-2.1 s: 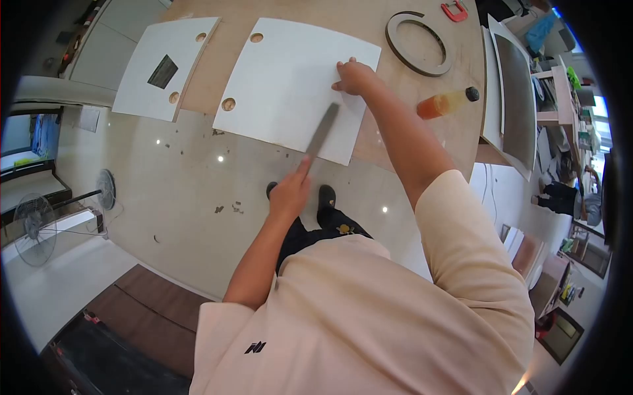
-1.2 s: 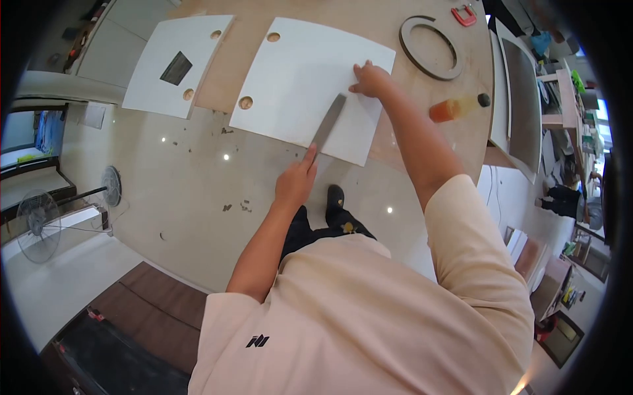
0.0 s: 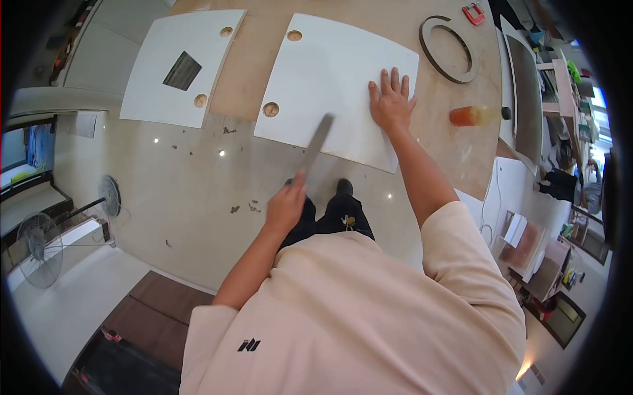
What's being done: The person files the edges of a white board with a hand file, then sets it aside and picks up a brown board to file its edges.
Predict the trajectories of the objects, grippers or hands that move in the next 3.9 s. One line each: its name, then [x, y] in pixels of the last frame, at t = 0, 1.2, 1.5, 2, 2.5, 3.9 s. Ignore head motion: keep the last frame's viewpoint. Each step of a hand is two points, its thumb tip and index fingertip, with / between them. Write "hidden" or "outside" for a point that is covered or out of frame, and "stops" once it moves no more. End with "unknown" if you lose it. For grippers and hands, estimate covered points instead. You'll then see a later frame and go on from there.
metal hand file with black and yellow handle: [312, 155] [322, 131] [315, 133] [309, 124] [285, 126] [251, 148]
left hand: [304, 189]/[302, 166] [316, 167]/[311, 141] [307, 168]/[302, 142] [295, 160]/[295, 137] [277, 158]/[277, 134] [245, 182]/[243, 161]
right hand: [373, 85]/[386, 71] [371, 87]/[384, 71] [386, 98]/[413, 100] stops

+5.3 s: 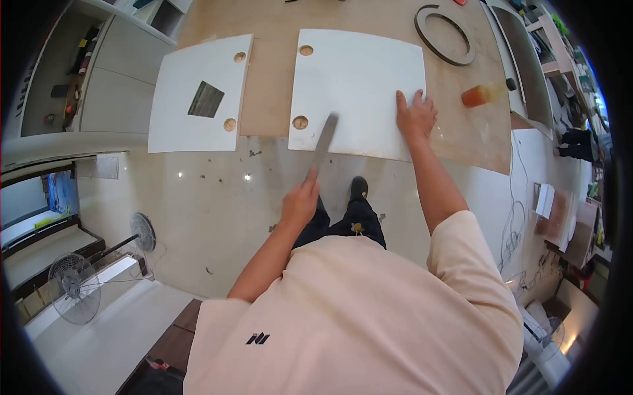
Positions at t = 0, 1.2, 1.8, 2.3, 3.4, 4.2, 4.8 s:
metal hand file with black and yellow handle: [318, 156] [292, 168] [313, 142] [311, 135] [299, 142] [340, 141] [338, 148]
left hand: [318, 187]/[315, 166] [294, 196]/[289, 178] [315, 172]/[310, 151] [310, 163]/[306, 142] [301, 171]/[295, 153] [338, 174]/[335, 152] [338, 177]/[332, 157]

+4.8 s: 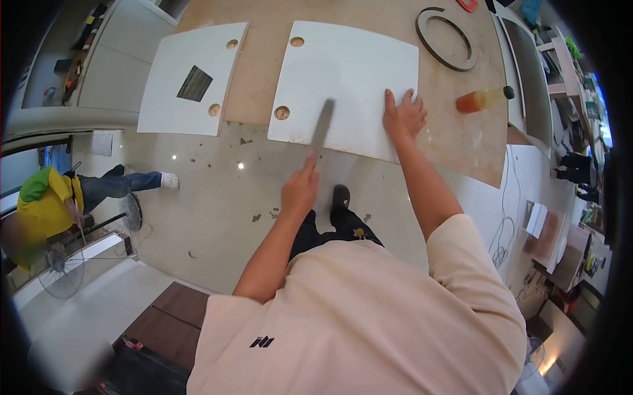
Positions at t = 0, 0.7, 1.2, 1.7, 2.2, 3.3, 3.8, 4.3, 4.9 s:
metal hand file with black and yellow handle: [318, 141] [318, 133] [319, 128] [297, 143] [280, 159] [352, 137] [352, 131] [364, 138] [313, 171]
left hand: [315, 170]/[310, 150] [318, 166]/[313, 145] [314, 159]/[311, 138] [295, 173]/[291, 151] [284, 183]/[280, 163] [342, 170]/[342, 149] [350, 164]/[346, 142] [359, 166]/[357, 145] [319, 196]/[314, 176]
right hand: [387, 93]/[412, 92] [387, 94]/[412, 92] [387, 94]/[412, 92] [387, 94]/[412, 92] [388, 93]/[412, 92] [388, 94]/[412, 92] [392, 95]/[410, 92] [401, 95]/[411, 92] [400, 92]/[411, 93]

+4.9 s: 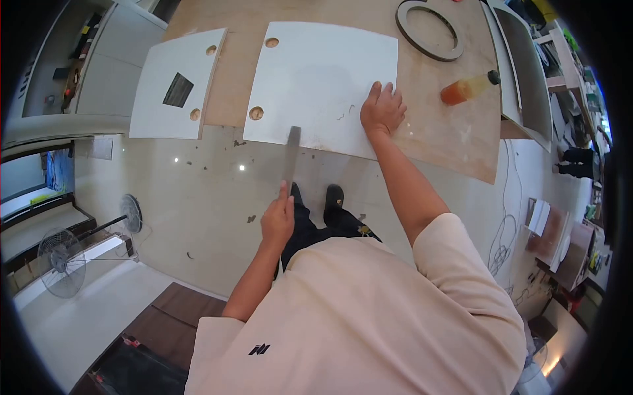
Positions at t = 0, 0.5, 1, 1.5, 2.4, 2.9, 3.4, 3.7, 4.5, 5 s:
metal hand file with black and yellow handle: [288, 170] [288, 155] [310, 130] [305, 143] [230, 147] [357, 201] [327, 202] [303, 206] [300, 251] [294, 250]
left hand: [295, 195]/[288, 175] [292, 186]/[286, 165] [306, 162]/[302, 142] [302, 170]/[298, 150] [211, 178]/[202, 151] [302, 134]/[306, 107] [307, 118]/[314, 94] [319, 193]/[332, 169] [317, 224]/[314, 223] [322, 208]/[323, 194]
right hand: [375, 85]/[389, 86] [373, 85]/[390, 86] [373, 84]/[391, 86] [371, 84]/[391, 84] [219, 176]/[218, 175] [371, 189]/[362, 183] [339, 198]/[331, 185] [315, 204]/[303, 189] [310, 253]/[298, 238] [302, 251]/[291, 240]

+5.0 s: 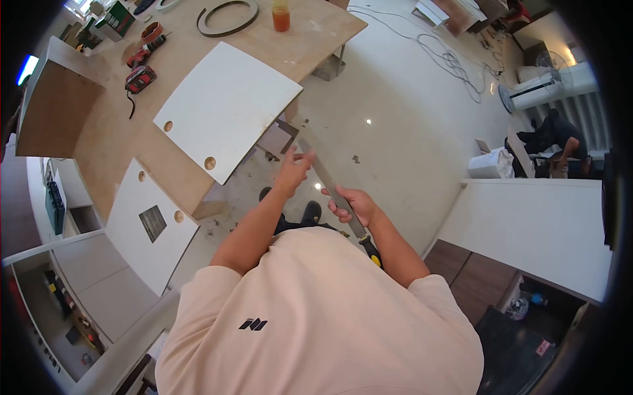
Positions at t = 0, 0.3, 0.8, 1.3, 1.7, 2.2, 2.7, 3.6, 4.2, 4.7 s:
metal hand file with black and yellow handle: [334, 195] [334, 170] [290, 140] [279, 129] [270, 121] [268, 115] [268, 137] [274, 98] [283, 105] [299, 126]
left hand: [310, 152]/[302, 151] [271, 141]/[267, 138] [239, 111]/[218, 104] [236, 113]/[219, 103] [234, 116]/[220, 105] [231, 116]/[219, 105] [227, 114]/[217, 104] [231, 117]/[220, 108] [240, 104]/[222, 96] unknown
right hand: [338, 186]/[324, 193] [339, 184]/[340, 175] [300, 161]/[296, 144] [292, 153]/[286, 139] [285, 147]/[281, 133] [279, 138]/[273, 123] [280, 159]/[274, 145] [284, 122]/[280, 107] [294, 127]/[289, 113] [307, 141]/[302, 128]

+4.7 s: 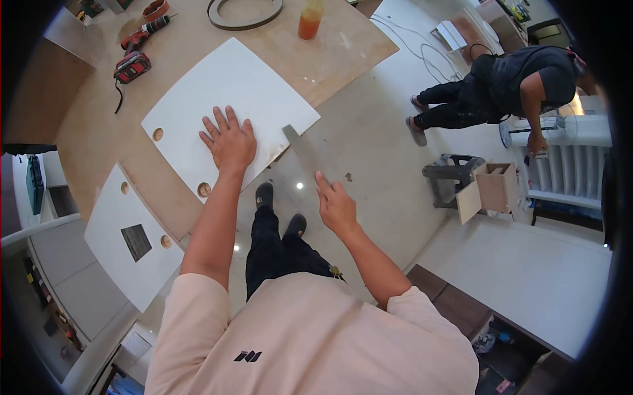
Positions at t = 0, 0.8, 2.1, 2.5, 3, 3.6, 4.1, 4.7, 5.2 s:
metal hand file with black and yellow handle: [311, 163] [316, 145] [318, 115] [306, 160] [286, 137] [286, 158] [282, 134] [290, 155] [306, 115]
right hand: [317, 182]/[314, 166] [326, 164]/[322, 147] [330, 138]/[325, 124] [318, 184]/[314, 167] [298, 166]/[295, 148] [296, 188]/[292, 171] [290, 165]/[287, 147] [301, 184]/[297, 167] [316, 144]/[312, 128]

